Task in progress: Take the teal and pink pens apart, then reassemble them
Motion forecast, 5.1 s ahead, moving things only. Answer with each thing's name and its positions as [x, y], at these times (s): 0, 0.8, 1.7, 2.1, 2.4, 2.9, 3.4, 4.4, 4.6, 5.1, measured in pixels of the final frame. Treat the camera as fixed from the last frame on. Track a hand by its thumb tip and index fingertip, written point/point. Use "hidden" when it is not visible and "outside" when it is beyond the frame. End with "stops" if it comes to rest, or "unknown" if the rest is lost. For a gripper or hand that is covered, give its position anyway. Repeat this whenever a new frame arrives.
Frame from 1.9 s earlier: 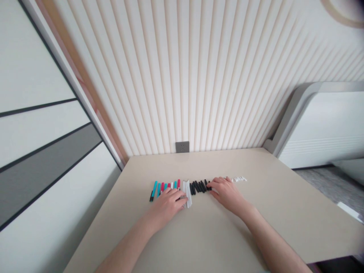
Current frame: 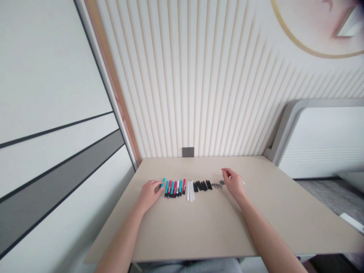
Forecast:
teal pen barrel with black clip: [160, 186] [160, 180] [171, 185] [172, 185] [172, 187] [173, 188] [173, 187] [172, 188] [172, 188] [177, 189]
left hand: [162, 187]/[164, 184] [159, 183]/[161, 181] [169, 187]/[172, 185] [170, 189]/[171, 187] [170, 189]/[172, 188] [171, 190]/[172, 188] [172, 190]/[173, 189] [171, 190]/[172, 189] [171, 190]/[172, 189] [175, 191]/[177, 190]
right hand: [224, 171]/[221, 171] [224, 172]/[222, 171] [229, 176]/[228, 177] [229, 179]/[228, 180] [227, 180]/[226, 180] [229, 176]/[227, 175] [229, 177]/[227, 176] [233, 181]/[233, 181] [234, 181]/[233, 181] [200, 184]/[198, 183]

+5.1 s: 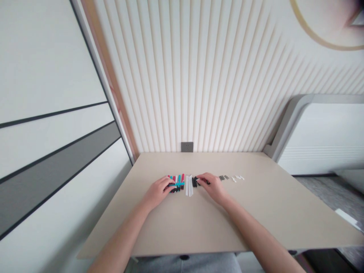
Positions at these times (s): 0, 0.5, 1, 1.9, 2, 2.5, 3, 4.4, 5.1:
teal pen barrel with black clip: [176, 184] [180, 187] [180, 187] [180, 189] [180, 189] [174, 181] [177, 185] [179, 189] [181, 192]
small white pen plunger: [197, 180] [191, 186] [191, 186] hidden hidden hidden hidden hidden hidden
white ink refill: hidden hidden hidden hidden hidden hidden [189, 195] [193, 187] [191, 191]
left hand: [174, 187]/[175, 186] [178, 190]/[179, 189] [178, 190]/[180, 189] [178, 191]/[181, 190] [178, 190]/[180, 188] [174, 183]/[175, 181] [176, 187]/[177, 185] [177, 191]/[177, 190] [180, 194]/[180, 193]
right hand: [200, 180]/[197, 179] [191, 188]/[190, 187] [192, 187]/[190, 186] [190, 193]/[187, 183] [192, 190]/[189, 183] [195, 192]/[193, 194] [192, 198]/[189, 199] [197, 190]/[193, 189] [192, 194]/[188, 191]

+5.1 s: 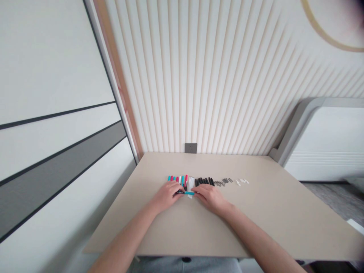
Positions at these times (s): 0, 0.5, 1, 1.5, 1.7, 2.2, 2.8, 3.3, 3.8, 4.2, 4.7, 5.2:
teal pen barrel with black clip: [185, 193] [182, 187] [185, 193] [185, 194] [185, 193] [183, 188] [183, 188] [182, 187] [180, 183] stops
white ink refill: [195, 193] [199, 186] [196, 193] [196, 194] [197, 193] [198, 188] [197, 189] [196, 188] [194, 184] stops
small metal spring: hidden hidden hidden hidden hidden hidden hidden hidden hidden hidden [231, 178] [224, 170]
left hand: [183, 195]/[184, 194] [181, 189]/[181, 187] [184, 195]/[185, 194] [184, 196]/[186, 194] [185, 196]/[185, 194] [182, 190]/[182, 189] [181, 190]/[185, 187] [180, 188]/[183, 186] [177, 186]/[181, 183] stops
right hand: [196, 195]/[192, 192] [202, 190]/[199, 186] [198, 195]/[196, 194] [198, 196]/[197, 198] [197, 195]/[196, 196] [199, 192]/[196, 186] [201, 191]/[197, 190] [202, 188]/[198, 187] [211, 181]/[209, 181] [228, 175]/[225, 174] [234, 178]/[233, 181] [225, 173]/[224, 174]

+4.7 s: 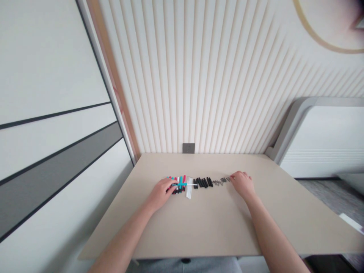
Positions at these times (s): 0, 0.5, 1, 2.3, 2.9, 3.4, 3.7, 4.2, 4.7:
small metal spring: [229, 177] [221, 170] [202, 180] [199, 185] [198, 185] [196, 191] [192, 180] stops
black pen grip section: hidden hidden hidden hidden hidden hidden [203, 182] [203, 181] [205, 173]
right hand: [231, 177]/[231, 180] [223, 172]/[221, 173] [205, 182]/[203, 183] [203, 185]/[201, 187] [202, 186]/[200, 184] [201, 187]/[196, 184] [204, 184]/[201, 181] [202, 186]/[200, 185] [211, 176]/[208, 174]

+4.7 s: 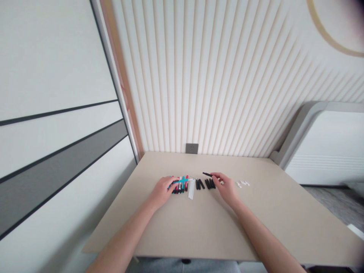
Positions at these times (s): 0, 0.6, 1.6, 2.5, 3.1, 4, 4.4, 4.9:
teal pen barrel with black clip: [179, 181] [179, 181] [184, 187] stops
black pen grip section: [208, 174] [205, 177] [199, 185] [199, 186] [199, 187] stops
left hand: [177, 184]/[180, 181] [177, 184]/[180, 180] [181, 189]/[184, 186] stops
right hand: [214, 177]/[211, 175] [212, 179]/[209, 176] [205, 187]/[201, 182] [203, 186]/[200, 184] [202, 188]/[200, 189] [202, 189]/[200, 186] [203, 188]/[203, 195] [202, 190]/[200, 190]

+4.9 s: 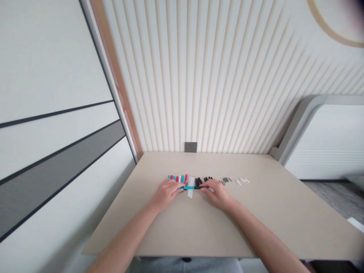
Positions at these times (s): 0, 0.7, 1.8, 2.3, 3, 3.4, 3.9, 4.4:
black pen grip section: [199, 188] [200, 186] [200, 186] [200, 185] [199, 183] [199, 181] stops
silver pen tip cone: hidden hidden hidden [218, 180] [206, 179] stops
left hand: [182, 190]/[185, 187] [181, 187]/[181, 186] [178, 185]/[179, 184] stops
right hand: [202, 189]/[200, 189] [204, 188]/[203, 189] [220, 176]/[219, 178] [216, 180]/[215, 181] [209, 180]/[208, 182] stops

